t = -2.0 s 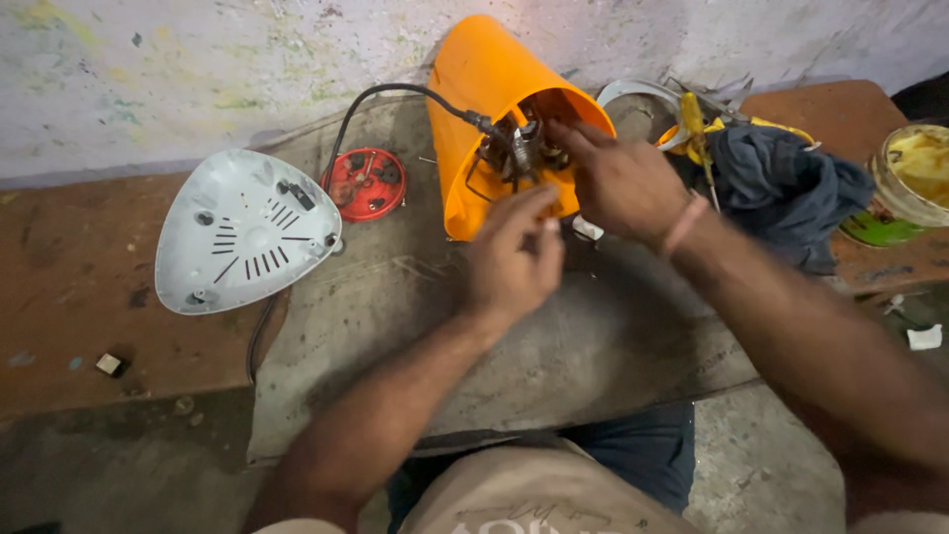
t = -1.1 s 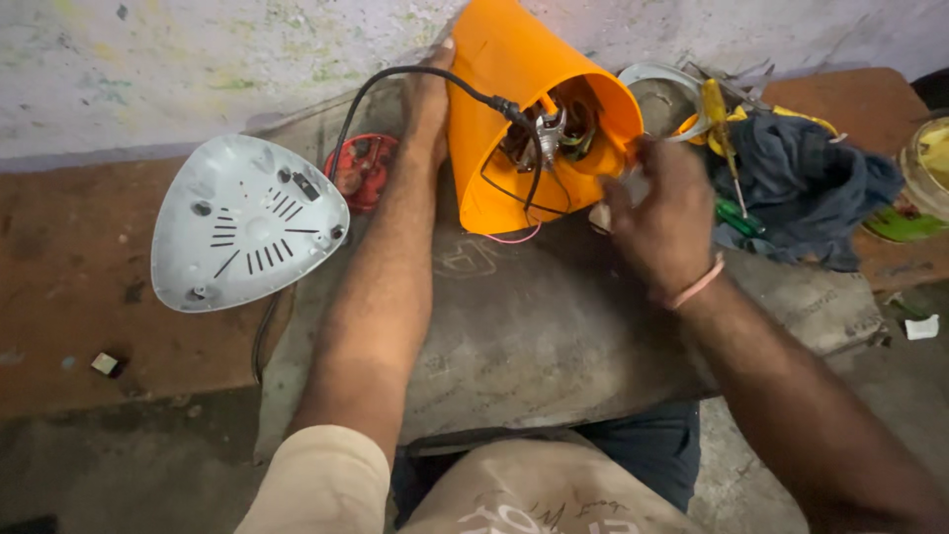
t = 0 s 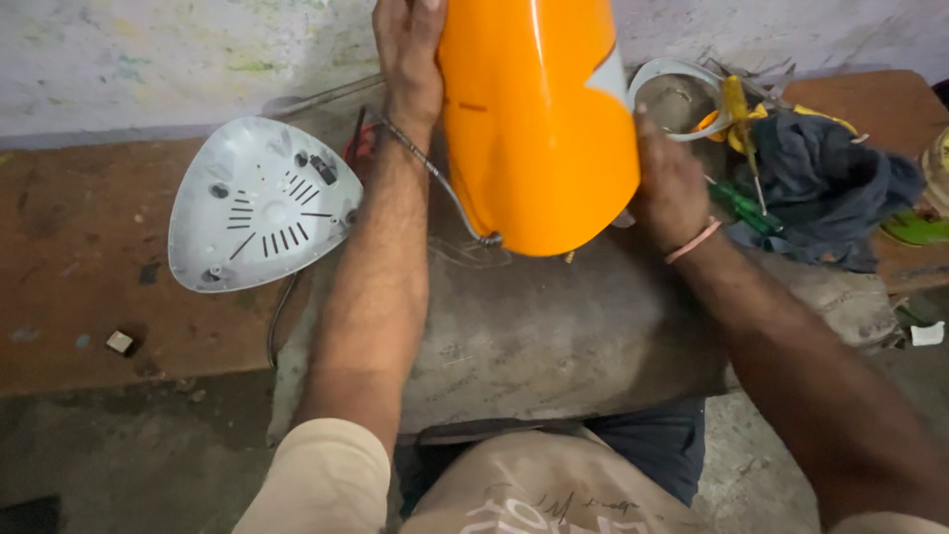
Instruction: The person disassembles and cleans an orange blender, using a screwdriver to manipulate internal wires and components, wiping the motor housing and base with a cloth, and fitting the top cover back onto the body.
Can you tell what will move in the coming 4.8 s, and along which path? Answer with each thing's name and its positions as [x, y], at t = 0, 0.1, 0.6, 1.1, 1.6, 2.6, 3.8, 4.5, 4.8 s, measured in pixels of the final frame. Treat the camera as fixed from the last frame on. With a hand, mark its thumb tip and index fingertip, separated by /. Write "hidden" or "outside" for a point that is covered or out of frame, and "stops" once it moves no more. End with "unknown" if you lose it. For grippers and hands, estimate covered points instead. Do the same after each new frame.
orange blender body: [537, 111] [534, 118] [546, 132] [551, 153] [548, 165] [541, 173] stops
grey plastic top ring: [676, 99] [676, 99] [676, 99] [682, 102] [685, 68] [588, 13] [559, 90] [558, 84] [550, 84]
left hand: [432, 10]/outside [438, 18]/outside [480, 11]/[496, 17] [508, 55]/[512, 54] [450, 93]/[466, 18] [452, 110]/outside [488, 54]/[521, 10] [496, 43]/[516, 8] [486, 46]/[507, 15]
right hand: [622, 163]/[641, 105] [620, 172]/[633, 119] [626, 181]/[627, 139] [678, 146]/[669, 131] [724, 82]/[720, 77] outside [665, 53]/[653, 24] [663, 44]/[649, 17] [654, 40]/[640, 17]

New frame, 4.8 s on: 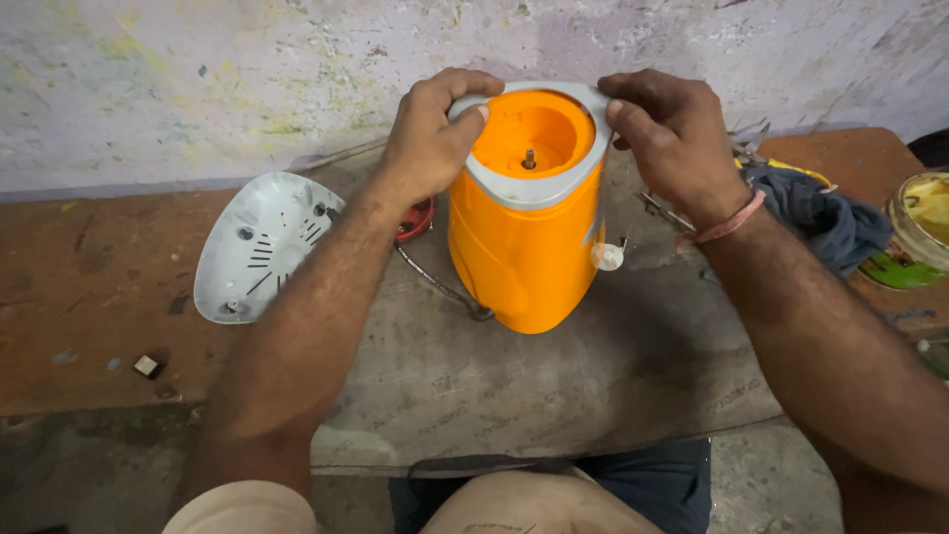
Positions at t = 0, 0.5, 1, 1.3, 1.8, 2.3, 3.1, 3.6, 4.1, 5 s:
left hand: [475, 110]/[493, 86] [472, 105]/[498, 91] [467, 102]/[488, 82] [467, 110]/[484, 86] [467, 103]/[484, 90] [470, 88]/[493, 94] [459, 106]/[482, 105] [475, 111]/[497, 104] [482, 112]/[502, 104] [483, 115]/[504, 94]
right hand: [612, 105]/[602, 86] [616, 102]/[592, 84] [613, 105]/[587, 86] [616, 110]/[586, 92] [605, 113]/[585, 91] [605, 109]/[590, 88] [587, 100]/[583, 88] [592, 102]/[576, 91] [609, 103]/[580, 87] [602, 95]/[607, 91]

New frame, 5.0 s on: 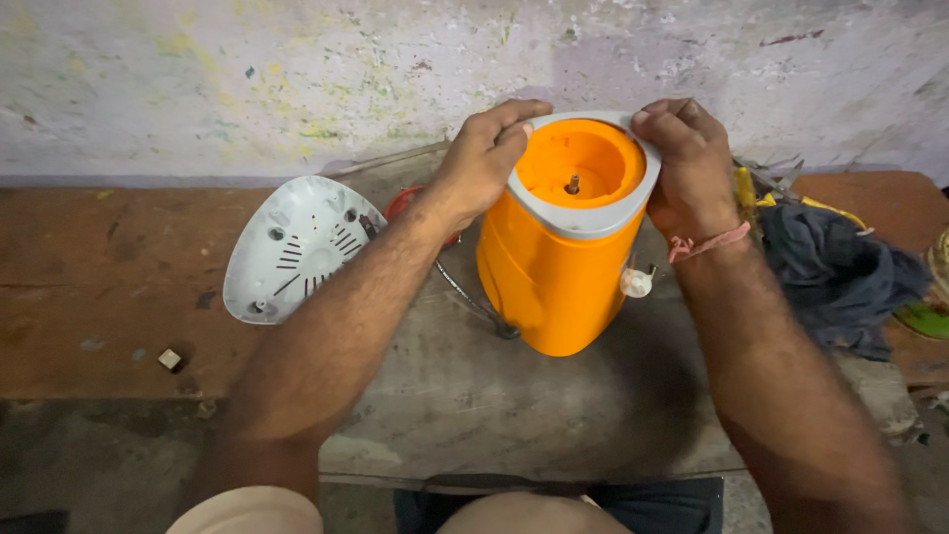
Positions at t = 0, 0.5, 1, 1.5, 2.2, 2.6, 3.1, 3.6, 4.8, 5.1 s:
grey plastic top ring: [581, 171] [583, 168] [582, 169] [575, 165] [571, 165] [586, 131] [576, 158] [573, 167] stops
left hand: [526, 131]/[547, 112] [523, 128]/[544, 107] [558, 139]/[558, 117] [546, 136]/[549, 113] [556, 113]/[552, 103] [554, 73]/[548, 69] [513, 143]/[501, 90] [514, 124]/[502, 87] [511, 122]/[522, 112] [510, 119]/[525, 110]
right hand: [646, 119]/[651, 115] [630, 120]/[631, 117] [625, 118]/[622, 121] [663, 117]/[640, 116] [651, 137]/[645, 103] [655, 135]/[662, 90] [616, 209]/[637, 140] [637, 198]/[627, 146] [646, 153]/[632, 113] [639, 137]/[630, 110]

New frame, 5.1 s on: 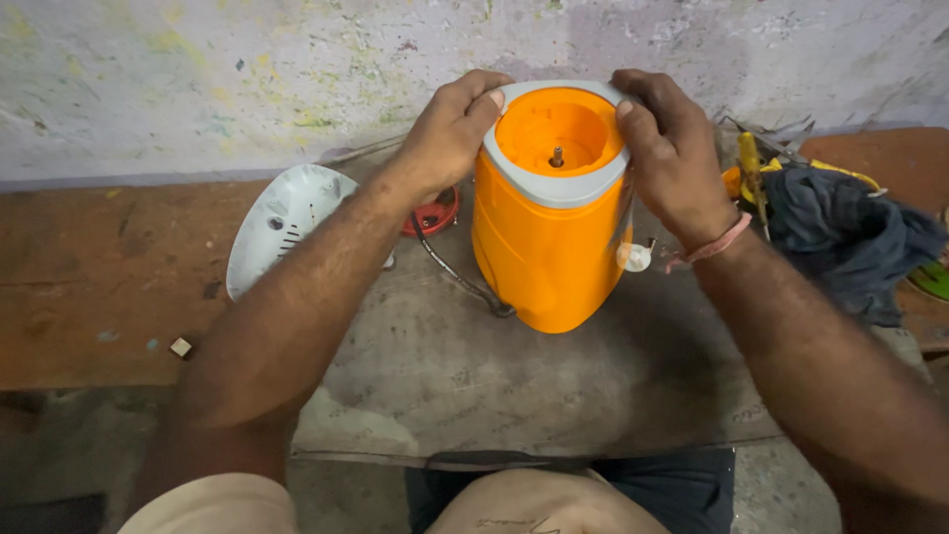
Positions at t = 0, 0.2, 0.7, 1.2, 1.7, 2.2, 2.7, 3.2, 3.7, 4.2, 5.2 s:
grey plastic top ring: [558, 139] [561, 143] [566, 146] [571, 147] [571, 150] [566, 141] [576, 146] [580, 144] [581, 147] [580, 148] [569, 147]
left hand: [497, 95]/[514, 86] [491, 100]/[509, 91] [503, 105]/[519, 96] [514, 101]/[525, 92] [516, 91]/[531, 96] [496, 83]/[523, 85] [506, 100]/[522, 89] [510, 102]/[530, 92] [516, 102]/[536, 93] [515, 104]/[538, 92] [531, 105]/[522, 84]
right hand: [628, 107]/[621, 80] [632, 108]/[621, 82] [634, 109]/[618, 91] [641, 112]/[620, 95] [640, 100]/[619, 89] [639, 76]/[615, 76] [628, 95]/[610, 84] [636, 91]/[614, 83] [650, 96]/[620, 84] [634, 89]/[628, 90] [693, 106]/[631, 98]

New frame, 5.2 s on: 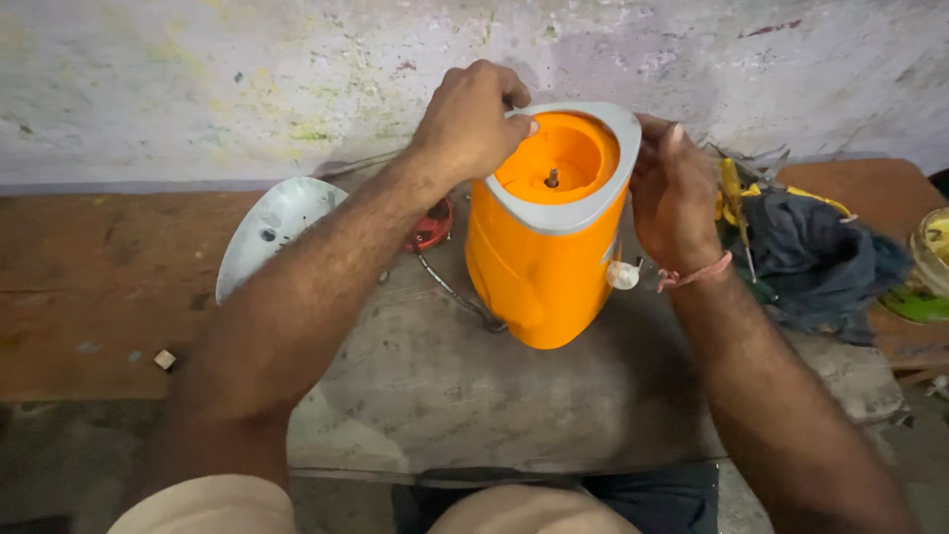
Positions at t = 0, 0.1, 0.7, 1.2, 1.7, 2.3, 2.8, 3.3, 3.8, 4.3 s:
grey plastic top ring: [562, 165] [559, 166] [555, 114] [560, 141] [551, 169] [555, 162] [551, 165] [561, 166] stops
left hand: [526, 124]/[518, 103] [527, 123]/[520, 103] [501, 66]/[510, 50] [490, 140]/[483, 113] [505, 182]/[471, 128] [488, 149]/[469, 130] [497, 116]/[515, 117] [502, 122]/[515, 108] [500, 124]/[518, 110] [506, 126]/[525, 112]
right hand: [681, 129]/[622, 119] [680, 138]/[626, 125] [659, 130]/[643, 77] [656, 120]/[643, 99] [629, 103]/[613, 106] [607, 119]/[606, 98] [610, 114]/[613, 99] [616, 113]/[604, 113] [609, 116]/[629, 96] [621, 117]/[607, 109]

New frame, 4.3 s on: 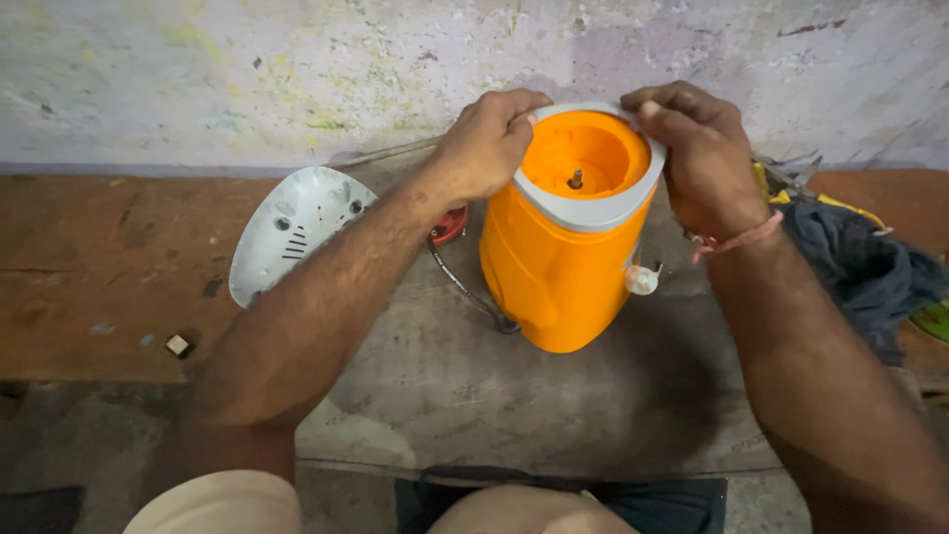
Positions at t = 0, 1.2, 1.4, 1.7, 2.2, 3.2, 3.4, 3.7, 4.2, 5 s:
left hand: [526, 116]/[546, 102] [591, 147]/[626, 98] [597, 130]/[623, 97] [603, 117]/[623, 87] [613, 92]/[630, 82] [554, 101]/[578, 78] [522, 116]/[510, 120] [516, 115]/[512, 115] [520, 115]/[522, 120] [524, 116]/[531, 113]
right hand: [646, 108]/[631, 100] [655, 116]/[659, 104] [676, 116]/[646, 112] [664, 193]/[654, 140] [646, 224]/[655, 171] [624, 164]/[647, 103] [621, 159]/[646, 104] [621, 165]/[648, 103] [630, 165]/[642, 110] [623, 161]/[636, 109]

